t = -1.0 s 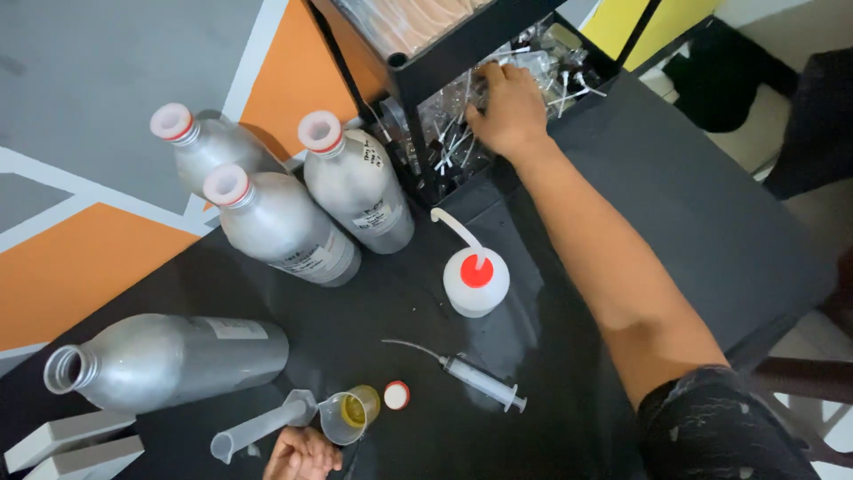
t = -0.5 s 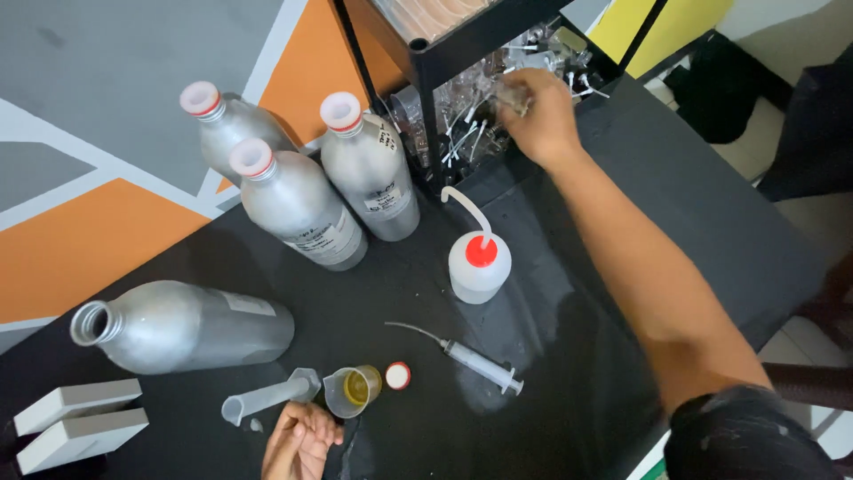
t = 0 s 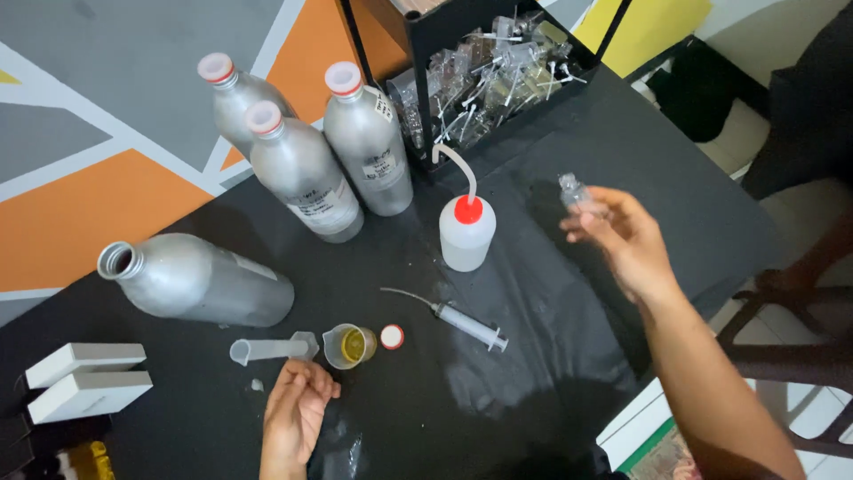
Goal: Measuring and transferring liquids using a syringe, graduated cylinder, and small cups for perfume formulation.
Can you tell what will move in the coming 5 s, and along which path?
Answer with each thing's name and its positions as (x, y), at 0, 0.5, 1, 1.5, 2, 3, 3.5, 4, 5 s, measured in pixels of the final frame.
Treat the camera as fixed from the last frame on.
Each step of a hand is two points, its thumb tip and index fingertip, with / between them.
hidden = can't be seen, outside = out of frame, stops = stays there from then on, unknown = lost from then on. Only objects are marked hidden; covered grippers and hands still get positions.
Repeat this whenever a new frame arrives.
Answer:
small clear glass perfume bottle: (580, 200) (391, 348) (329, 409) (317, 407) (309, 403) (325, 382) stops
small plastic beaker of yellow liquid: (350, 345) (350, 345) (350, 345) (350, 345) (345, 347) (360, 321) (360, 331) (359, 337) (355, 341)
left hand: (303, 374)/(309, 381) (287, 375)/(299, 375) (348, 426)/(333, 410) (341, 411)/(316, 411) (337, 412)/(308, 404) (340, 382)/(318, 379) (342, 380)/(323, 366) stops
right hand: (585, 219)/(583, 193) (410, 371)/(395, 346) (342, 436)/(349, 397) (338, 375)/(315, 330) (340, 378)/(332, 317) (363, 342)/(354, 296) (361, 355)/(353, 312) (359, 356)/(344, 317) (351, 367)/(336, 325)

